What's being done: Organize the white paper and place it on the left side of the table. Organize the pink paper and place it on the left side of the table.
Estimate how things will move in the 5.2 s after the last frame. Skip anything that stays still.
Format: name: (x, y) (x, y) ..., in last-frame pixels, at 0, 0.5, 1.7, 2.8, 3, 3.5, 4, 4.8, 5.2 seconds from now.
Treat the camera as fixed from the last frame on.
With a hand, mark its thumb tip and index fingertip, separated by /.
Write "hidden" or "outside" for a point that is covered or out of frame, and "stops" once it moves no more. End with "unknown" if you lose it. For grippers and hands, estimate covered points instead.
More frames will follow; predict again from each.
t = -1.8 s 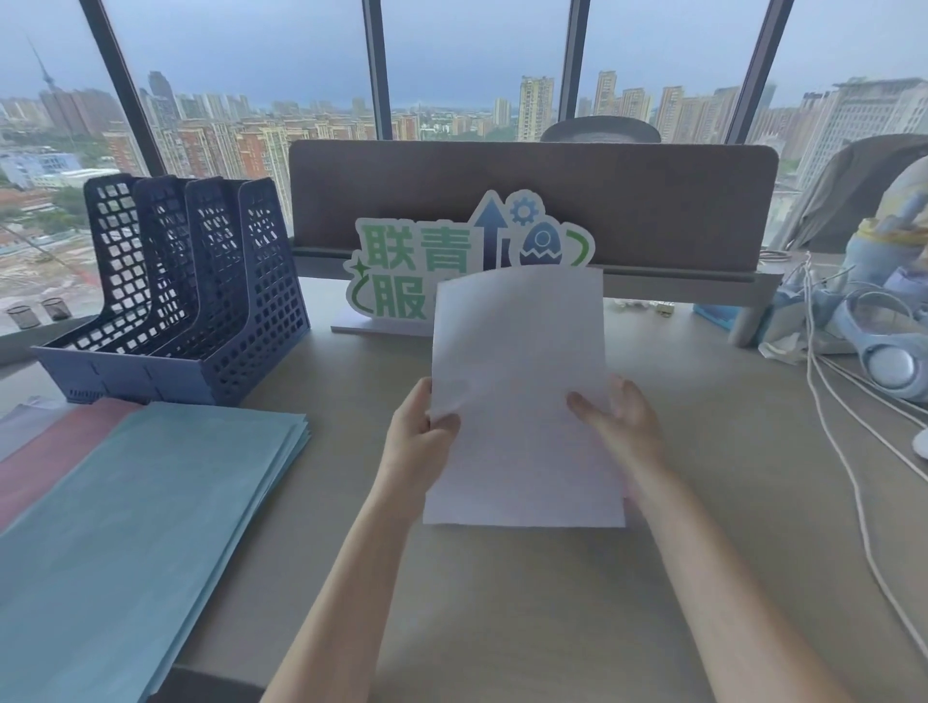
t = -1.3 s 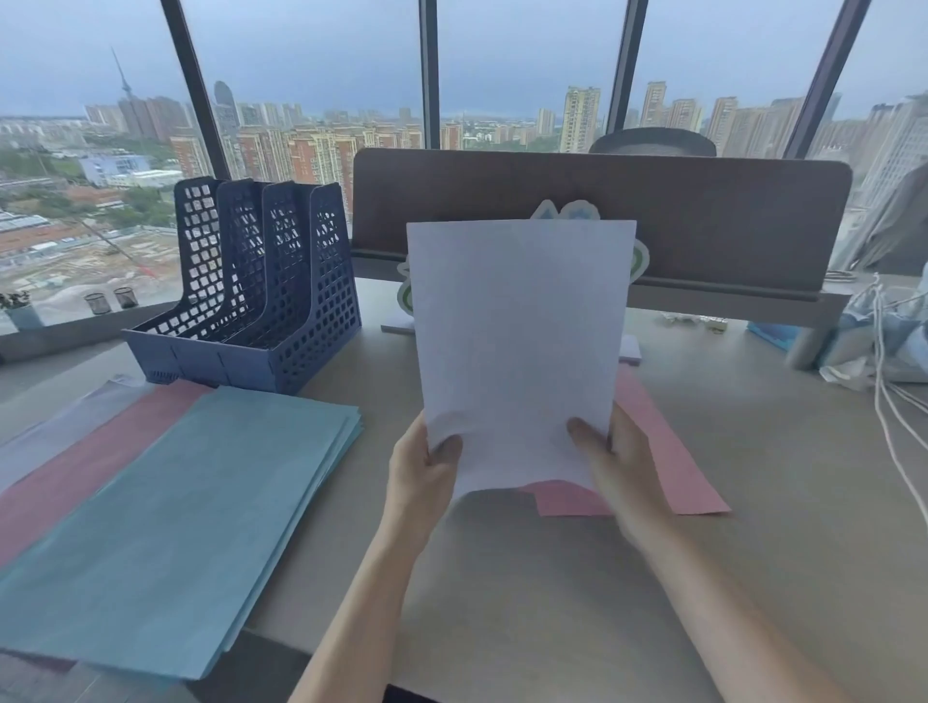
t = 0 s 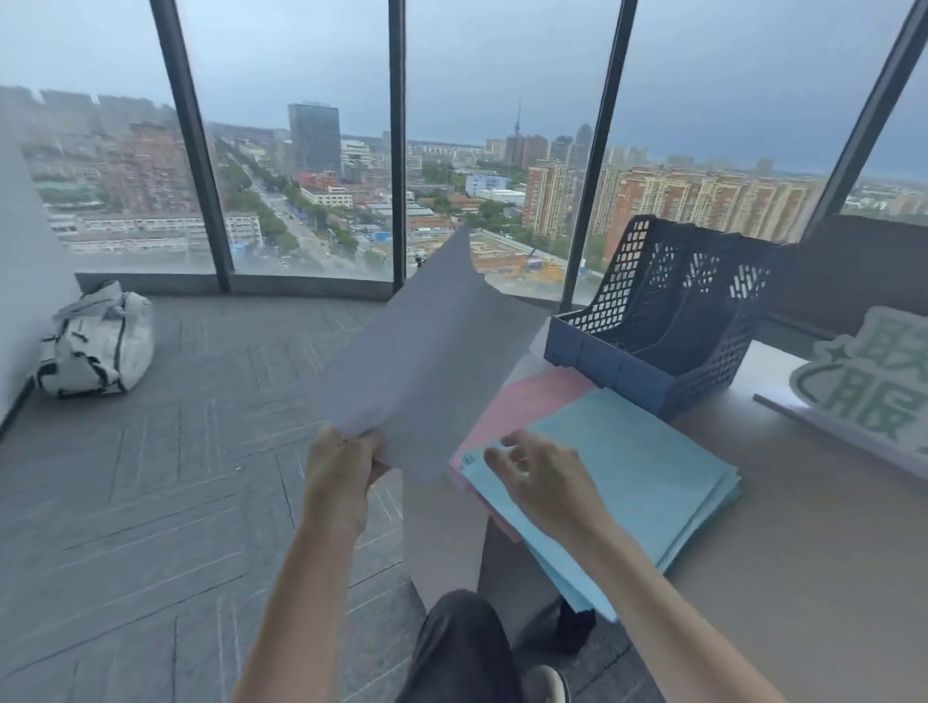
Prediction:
white paper sheets: (428, 362) (329, 411) (470, 407) (499, 378) stops
blue paper stack: (616, 478) (611, 478) (675, 482) (610, 485) stops
pink paper stack: (522, 406) (496, 416) (574, 352) (572, 535) stops
left hand: (381, 440)/(387, 407) (297, 485)/(299, 454) (420, 428)/(424, 409) (441, 406)/(448, 394) (532, 410)/(539, 403) outside/(920, 585) outside outside outside
right hand: (489, 449)/(499, 445) (505, 492)/(494, 478) (602, 390)/(597, 353) (515, 466)/(534, 450) (637, 474)/(652, 463) outside outside outside outside

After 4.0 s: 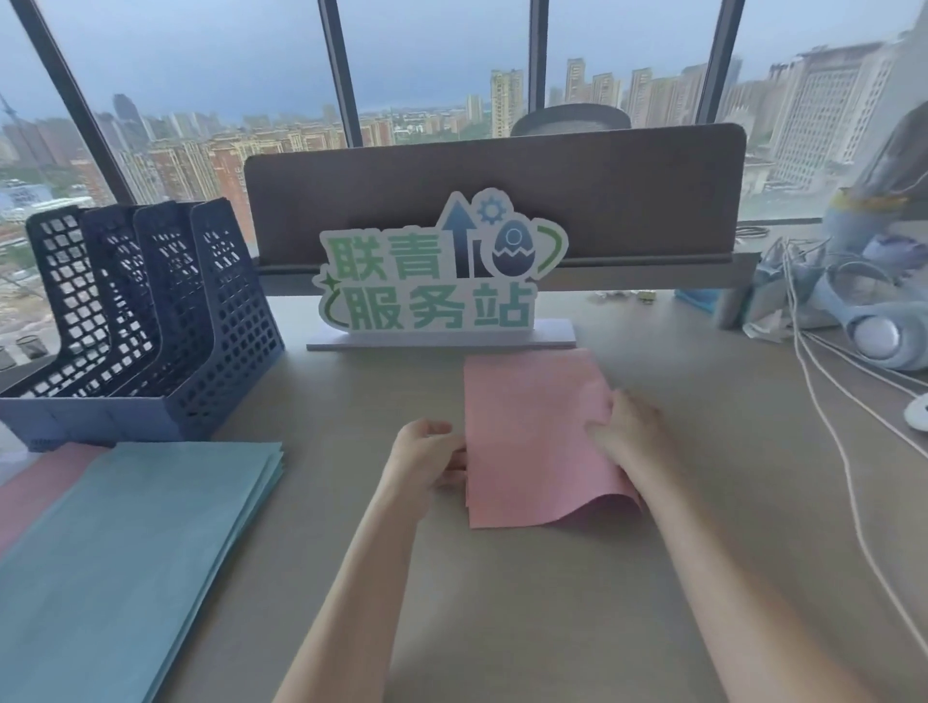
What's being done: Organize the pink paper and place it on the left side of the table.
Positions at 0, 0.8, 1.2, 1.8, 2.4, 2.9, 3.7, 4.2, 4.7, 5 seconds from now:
few pink paper sheets: (539, 435) (510, 403) (471, 358) (405, 387) (207, 437) outside outside outside outside outside
blue paper stack: (123, 565) (123, 565) (123, 565) (123, 565) (123, 565) (123, 565) (110, 562) (95, 508) (84, 481) (58, 496)
left hand: (464, 447)/(452, 433) (436, 430)/(443, 413) (419, 441)/(422, 417) (313, 491)/(341, 461) (7, 563)/(8, 560) outside outside outside outside outside
right hand: (590, 426)/(611, 413) (563, 379)/(563, 392) (531, 375)/(526, 360) (468, 412)/(451, 403) (271, 450)/(264, 444) outside outside (81, 531)/(87, 515) (80, 481)/(71, 464) (67, 499)/(55, 497)

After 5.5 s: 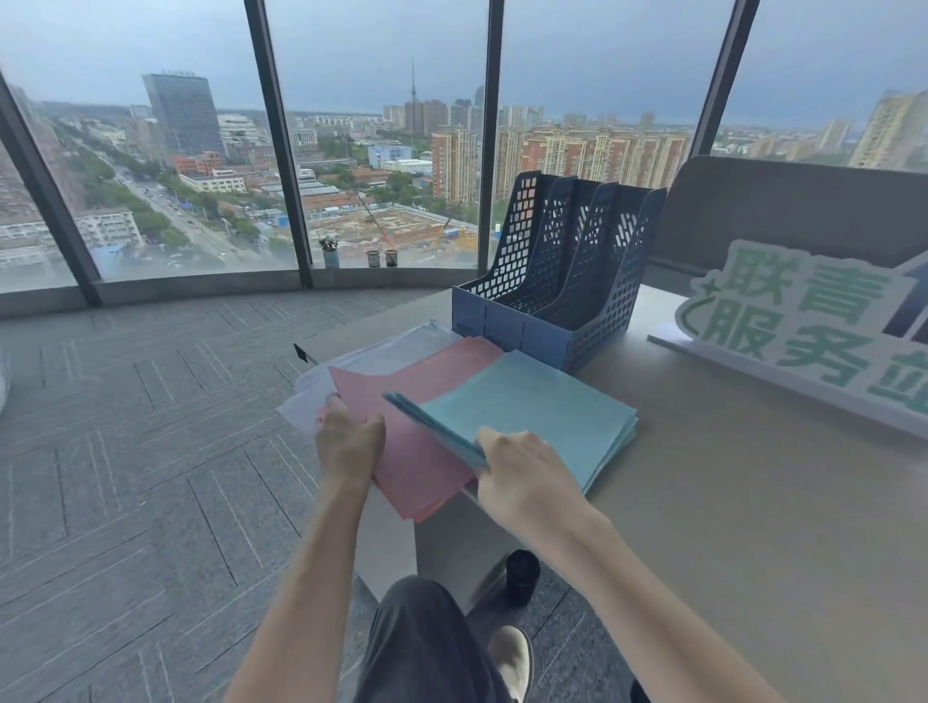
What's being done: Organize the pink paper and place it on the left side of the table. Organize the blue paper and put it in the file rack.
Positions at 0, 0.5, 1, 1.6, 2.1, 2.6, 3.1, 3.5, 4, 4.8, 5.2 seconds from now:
few pink paper sheets: (410, 428) (413, 389) hidden hidden hidden hidden hidden hidden hidden hidden hidden
blue paper stack: (529, 417) (507, 450) (513, 459) (593, 390) (733, 346) (780, 366) (805, 341) (790, 369) (776, 361) (811, 365) (778, 385)
left hand: (373, 416)/(356, 407) (374, 402)/(380, 425) (452, 443)/(449, 436) (513, 412)/(522, 369) (640, 387)/(639, 377) (674, 382)/(681, 364) (709, 353)/(702, 360) (701, 374)/(708, 372) (688, 398)/(691, 388) (728, 402)/(719, 383) (655, 385)/(662, 365)
right hand: (495, 465)/(486, 456) (476, 461)/(499, 463) (564, 458)/(596, 451) (645, 418)/(649, 415) (808, 384)/(815, 358) (846, 381)/(874, 353) (850, 375)/(872, 364) (866, 366)/(893, 324) (842, 388)/(854, 349) (805, 431)/(822, 406) (891, 422)/(875, 395)

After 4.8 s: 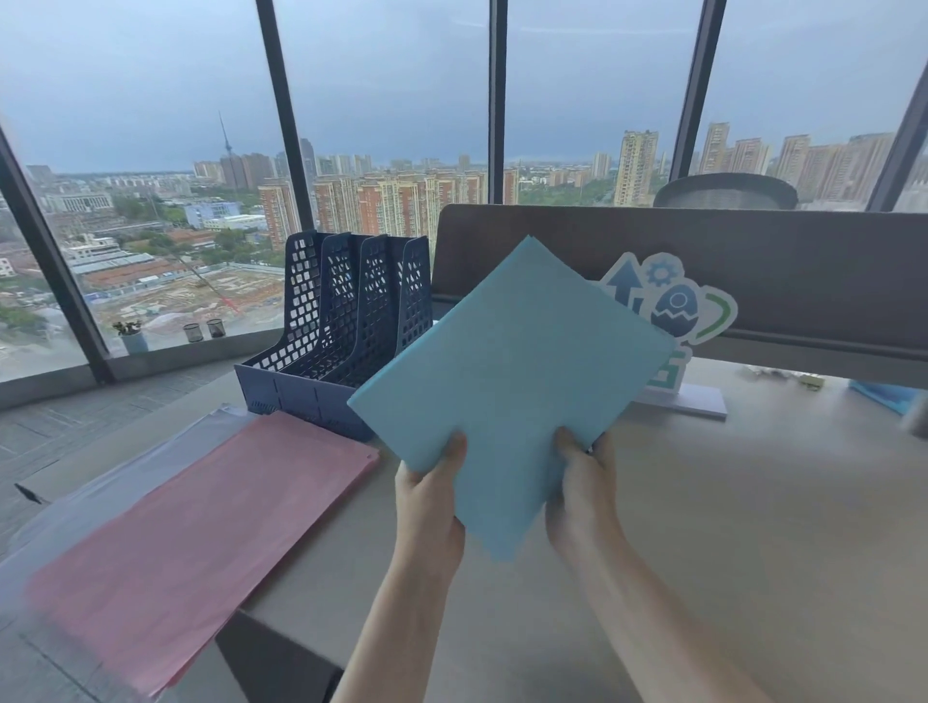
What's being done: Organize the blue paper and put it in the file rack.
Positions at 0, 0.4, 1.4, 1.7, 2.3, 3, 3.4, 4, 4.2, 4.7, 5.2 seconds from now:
blue paper stack: (510, 391) (492, 416) (487, 442) (489, 435) (473, 410) (507, 433) (510, 393) (494, 407) (478, 414) (397, 347) (341, 267)
left hand: (470, 437)/(466, 418) (411, 436)/(417, 413) (413, 462)/(416, 442) (416, 459)/(419, 444) (412, 441)/(420, 435) (450, 429)/(469, 431) (449, 445)/(454, 440) (459, 481)/(457, 482) (436, 464)/(448, 465) (361, 383)/(366, 390) (315, 299)/(318, 312)
right hand: (547, 439)/(556, 412) (597, 415)/(590, 393) (581, 430)/(581, 408) (578, 437)/(579, 413) (592, 406)/(604, 409) (577, 418)/(575, 394) (580, 412)/(582, 382) (557, 438)/(554, 410) (544, 427)/(540, 394) (465, 350)/(454, 339) (413, 281)/(400, 267)

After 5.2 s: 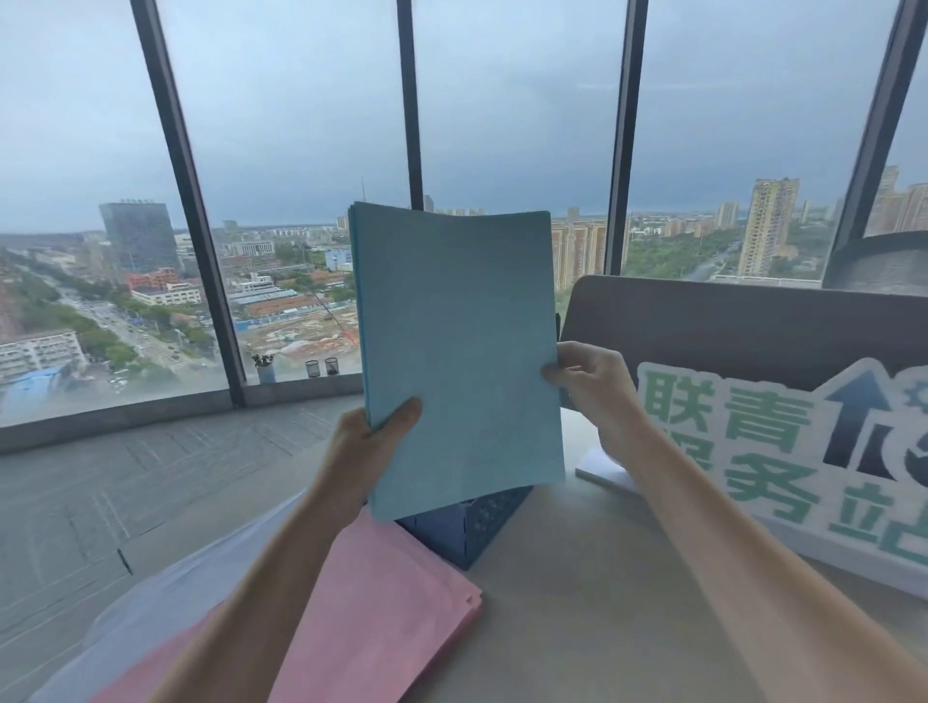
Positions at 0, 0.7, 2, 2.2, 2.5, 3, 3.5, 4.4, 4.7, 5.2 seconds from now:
blue paper stack: (461, 359) (432, 291) (473, 374) (468, 383) (475, 391) (488, 395) (471, 394) (475, 406) (477, 406) (477, 396)
left hand: (427, 401)/(428, 415) (407, 336)/(412, 347) (459, 409)/(449, 438) (460, 422)/(439, 450) (461, 425)/(441, 451) (482, 440)/(474, 457) (469, 430)/(459, 439) (460, 416)/(441, 445) (458, 416)/(444, 444) (466, 396)/(455, 423)
right hand: (545, 378)/(530, 360) (503, 303)/(499, 294) (525, 308)/(524, 301) (517, 316)/(517, 310) (523, 326)/(513, 321) (521, 306)/(499, 296) (521, 301)/(512, 289) (518, 318)/(500, 320) (520, 319)/(503, 329) (505, 334)/(498, 318)

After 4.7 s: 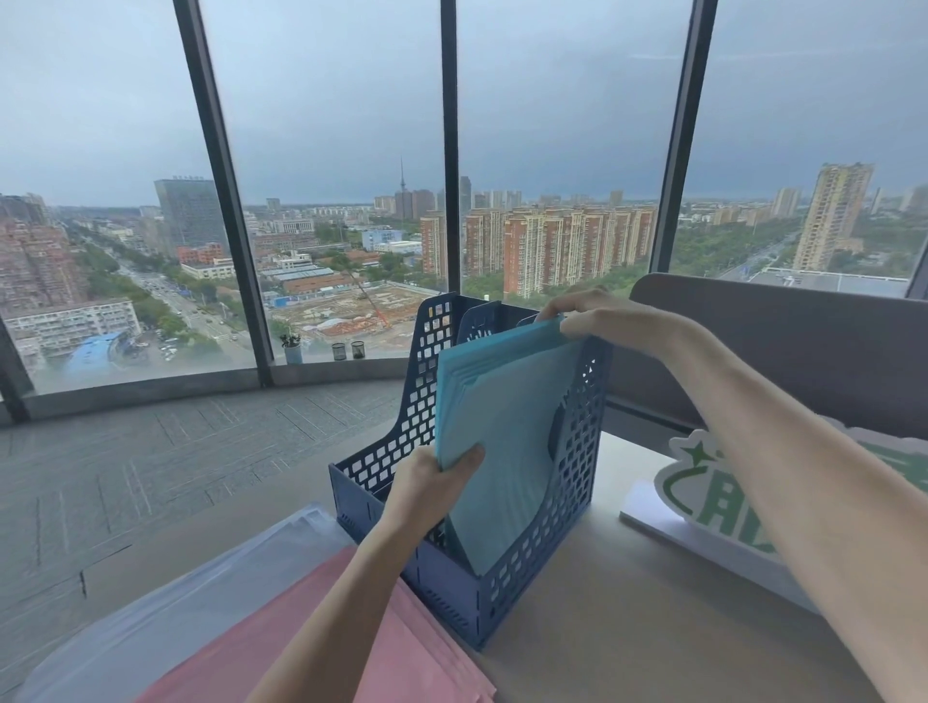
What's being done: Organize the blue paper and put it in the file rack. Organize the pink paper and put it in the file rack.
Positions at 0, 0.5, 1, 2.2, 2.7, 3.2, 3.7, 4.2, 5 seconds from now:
pink paper stack: (370, 659) (370, 659) (370, 659) (370, 659) (370, 659) (354, 630) (340, 632) (346, 638) (351, 619)
left hand: (478, 448)/(459, 484) (490, 427)/(474, 455) (494, 484)/(491, 486) (469, 481)/(456, 459) (329, 570)/(326, 555) outside outside outside outside
right hand: (566, 331)/(541, 340) (544, 348)/(536, 326) (529, 334)/(537, 341) (541, 315)/(561, 291) (483, 498)/(490, 515) (395, 686)/(450, 689) outside/(445, 689) outside/(437, 679) outside/(375, 680)

